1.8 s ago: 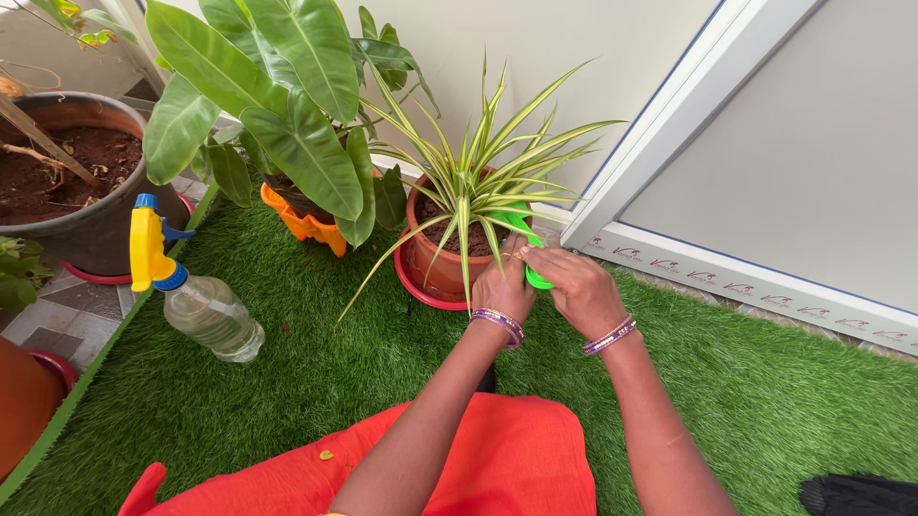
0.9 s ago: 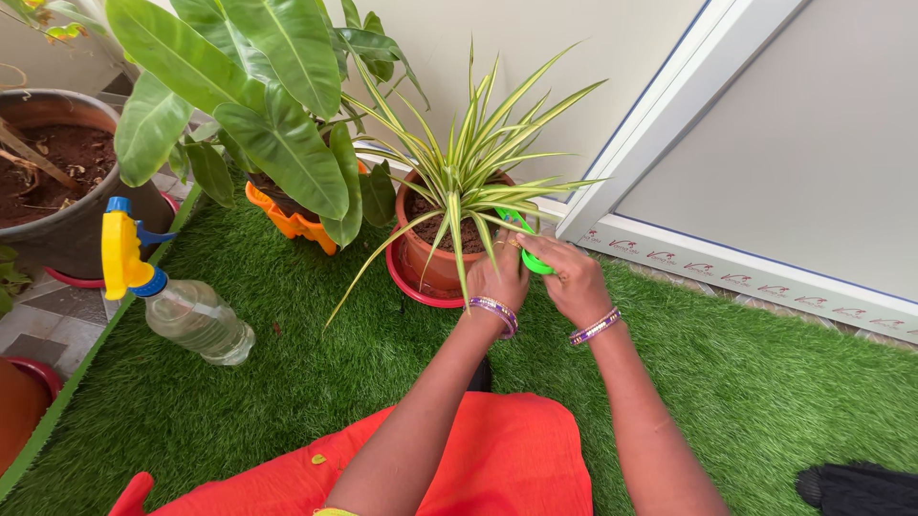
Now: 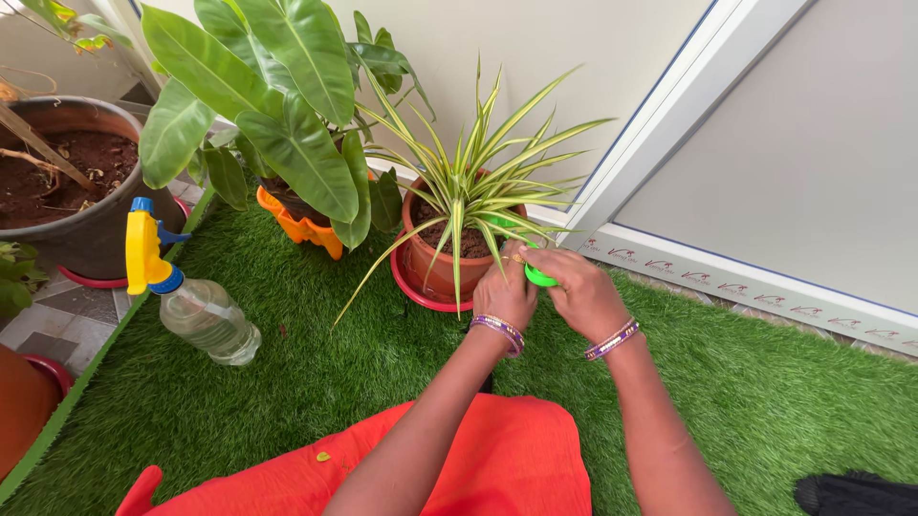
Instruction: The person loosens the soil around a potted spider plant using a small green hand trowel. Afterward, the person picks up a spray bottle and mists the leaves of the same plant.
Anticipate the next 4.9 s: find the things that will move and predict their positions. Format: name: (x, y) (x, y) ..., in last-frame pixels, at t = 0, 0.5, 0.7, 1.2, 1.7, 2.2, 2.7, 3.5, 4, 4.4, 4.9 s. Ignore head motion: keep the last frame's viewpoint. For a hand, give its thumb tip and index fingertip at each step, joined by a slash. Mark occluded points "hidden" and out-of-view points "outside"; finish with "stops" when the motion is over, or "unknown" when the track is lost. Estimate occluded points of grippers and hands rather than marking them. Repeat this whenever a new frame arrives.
small green hand trowel: (525, 248) (535, 252) (531, 246) (546, 250) (522, 262) (511, 260) (493, 257) (461, 249) (460, 246) (453, 244) (443, 243)
left hand: (533, 273)/(523, 240) (549, 277)/(533, 239) (547, 276)/(530, 237) (562, 291)/(536, 247) (545, 285)/(524, 245) (525, 283)/(515, 251) (512, 281)/(501, 249) (483, 268)/(470, 235) (479, 271)/(470, 234) (456, 266)/(454, 230) (444, 265)/(448, 235)
right hand: (548, 281)/(526, 252) (562, 282)/(541, 250) (560, 280)/(539, 246) (576, 286)/(539, 263) (560, 290)/(529, 262) (542, 291)/(518, 265) (524, 292)/(504, 262) (485, 279)/(469, 247) (476, 282)/(474, 245) (456, 273)/(467, 239) (433, 274)/(453, 237)

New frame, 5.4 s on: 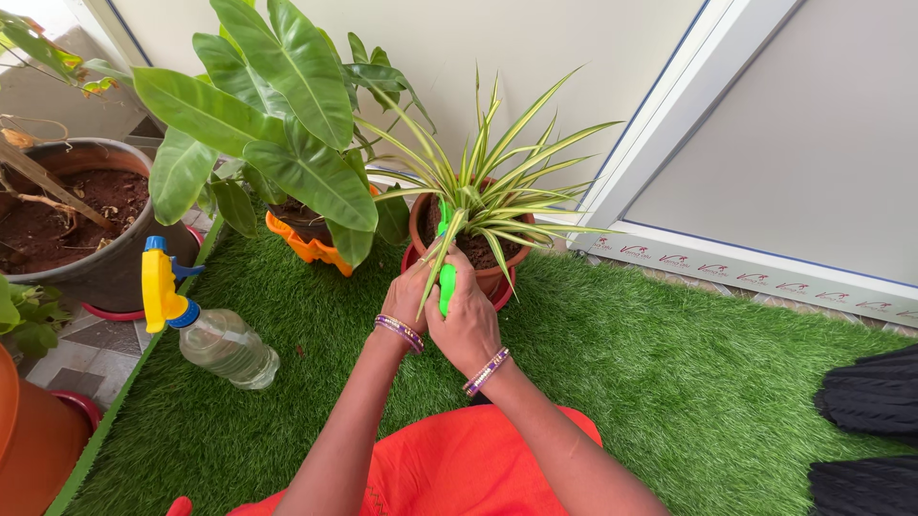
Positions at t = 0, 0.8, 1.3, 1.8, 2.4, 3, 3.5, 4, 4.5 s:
small green hand trowel: (446, 258) (478, 262) (486, 273) (509, 279) (523, 280) (545, 269) (540, 262) (531, 254) (538, 247)
left hand: (441, 282)/(447, 249) (486, 285)/(478, 250) (498, 293)/(490, 256) (519, 294)/(514, 258) (530, 298)/(523, 263) (541, 294)/(538, 258) (535, 285)/(531, 251) (529, 276)/(523, 246) (531, 273)/(523, 247)
right hand: (432, 289)/(452, 251) (483, 289)/(481, 253) (506, 311)/(490, 275) (527, 306)/(518, 280) (555, 316)/(531, 288) (579, 317)/(547, 283) (574, 309)/(540, 276) (558, 295)/(530, 265) (559, 285)/(532, 254)

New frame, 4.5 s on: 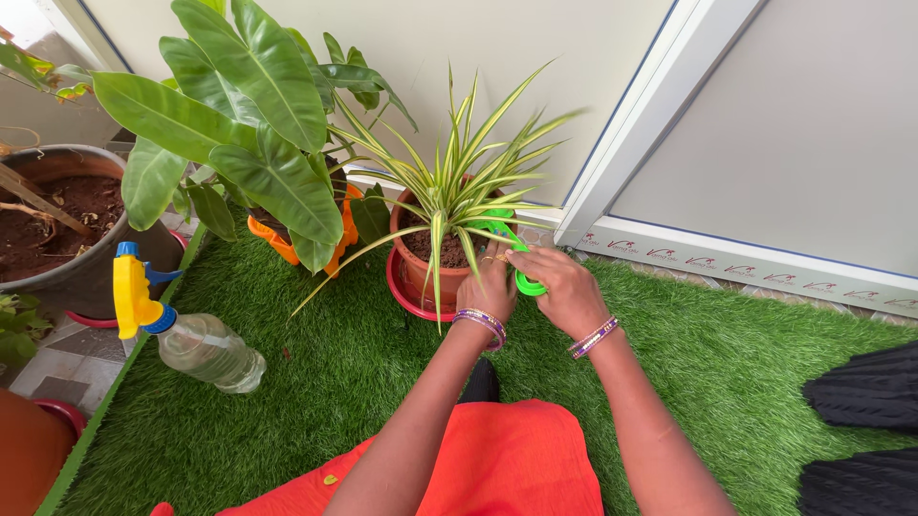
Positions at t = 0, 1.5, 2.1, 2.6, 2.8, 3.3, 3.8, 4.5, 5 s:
small green hand trowel: (518, 247) (517, 267) (499, 273) (475, 277) (462, 267) (452, 259) (435, 255) (413, 252) (418, 241)
left hand: (513, 273)/(505, 248) (524, 289)/(513, 257) (506, 297)/(494, 260) (481, 294)/(472, 262) (474, 290)/(461, 256) (465, 289)/(455, 250) (447, 276)/(440, 247) (427, 266)/(421, 233) (426, 251)/(419, 216)
right hand: (539, 284)/(510, 254) (544, 303)/(517, 273) (526, 308)/(500, 277) (498, 307)/(475, 277) (491, 303)/(465, 271) (476, 295)/(456, 262) (447, 294)/(446, 246) (400, 282)/(416, 251) (401, 265)/(420, 235)

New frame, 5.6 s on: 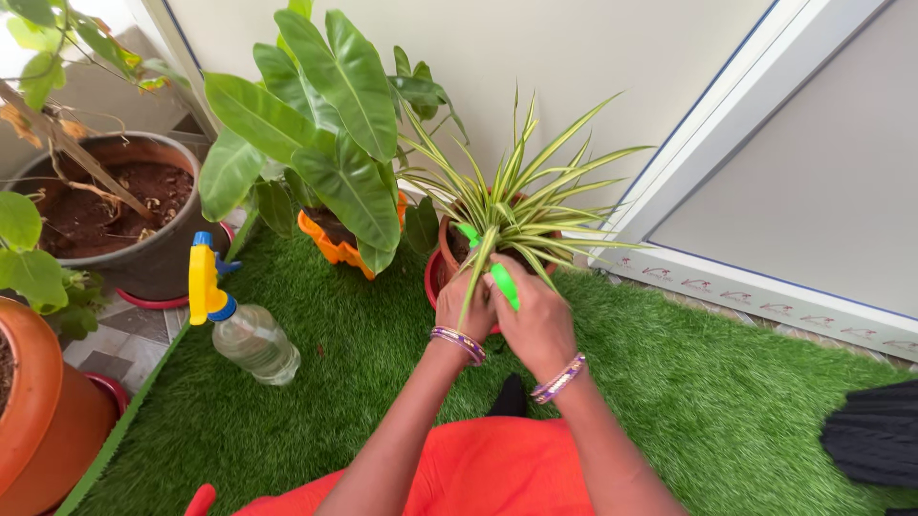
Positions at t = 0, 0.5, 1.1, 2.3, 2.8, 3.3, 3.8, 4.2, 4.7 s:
small green hand trowel: (488, 261) (496, 275) (516, 288) (554, 291) (558, 285) (573, 281) (576, 275) (577, 273) (568, 260)
left hand: (498, 278)/(490, 250) (507, 291)/(498, 259) (528, 306)/(518, 269) (556, 310)/(556, 281) (564, 304)/(561, 287) (565, 299)/(566, 273) (568, 287)/(570, 266) (571, 284)/(572, 267) (560, 275)/(563, 249)
right hand: (487, 282)/(495, 255) (501, 298)/(501, 267) (526, 322)/(514, 286) (587, 333)/(555, 295) (593, 331)/(561, 289) (604, 326)/(569, 293) (608, 321)/(575, 283) (609, 316)/(577, 279) (600, 304)/(566, 263)

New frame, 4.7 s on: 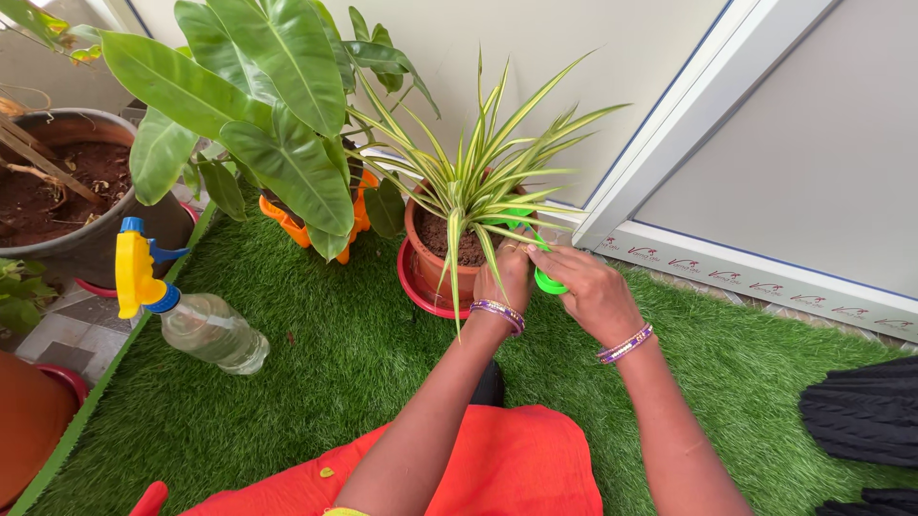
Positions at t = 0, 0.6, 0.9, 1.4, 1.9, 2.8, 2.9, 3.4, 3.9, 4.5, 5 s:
small green hand trowel: (535, 244) (541, 227) (554, 242) (548, 252) (547, 262) (528, 271) (523, 273) (505, 281) (470, 270) (444, 263) (445, 254)
left hand: (529, 259)/(532, 232) (535, 248)/(537, 240) (549, 259)/(548, 242) (549, 271)/(546, 243) (549, 282)/(541, 249) (528, 288)/(524, 258) (523, 294)/(517, 262) (507, 301)/(504, 268) (477, 297)/(472, 257) (446, 283)/(449, 263) (444, 275)/(447, 255)
right hand: (567, 289)/(530, 247) (572, 269)/(539, 232) (588, 277)/(551, 239) (578, 289)/(551, 253) (579, 298)/(546, 263) (563, 313)/(532, 277) (557, 315)/(526, 282) (536, 326)/(507, 290) (491, 311)/(475, 276) (452, 308)/(454, 272) (448, 292)/(452, 258)

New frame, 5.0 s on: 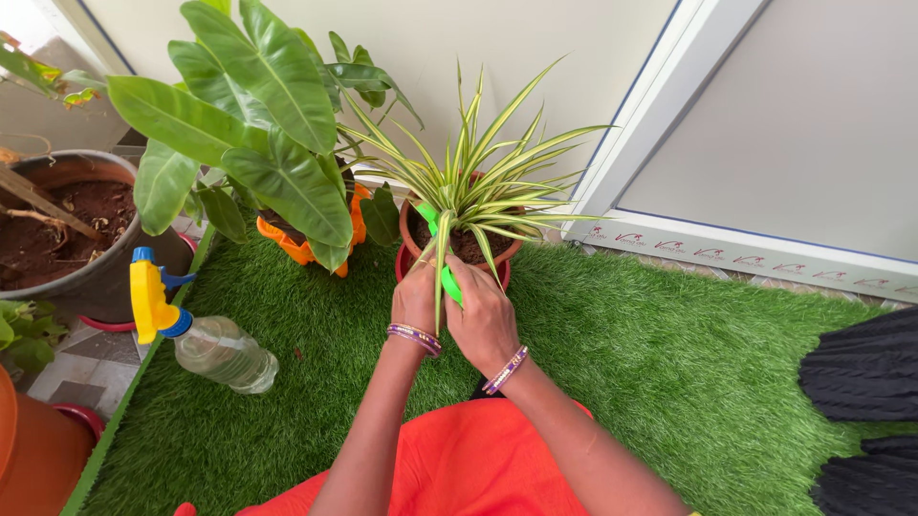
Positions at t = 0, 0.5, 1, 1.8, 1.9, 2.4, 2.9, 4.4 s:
small green hand trowel: (442, 254) (446, 250) (460, 257) (477, 264) (482, 267) (498, 266) (518, 258) (522, 241)
left hand: (443, 275)/(443, 255) (453, 276)/(451, 240) (468, 279)/(462, 246) (490, 282)/(480, 252) (497, 282)/(486, 252) (505, 283)/(496, 254) (521, 278)/(514, 265) (517, 264)/(515, 258)
right hand: (448, 289)/(449, 256) (460, 288)/(457, 252) (478, 289)/(464, 256) (507, 295)/(482, 262) (512, 296)/(489, 266) (525, 297)/(496, 268) (550, 300)/(511, 267) (551, 278)/(517, 244)

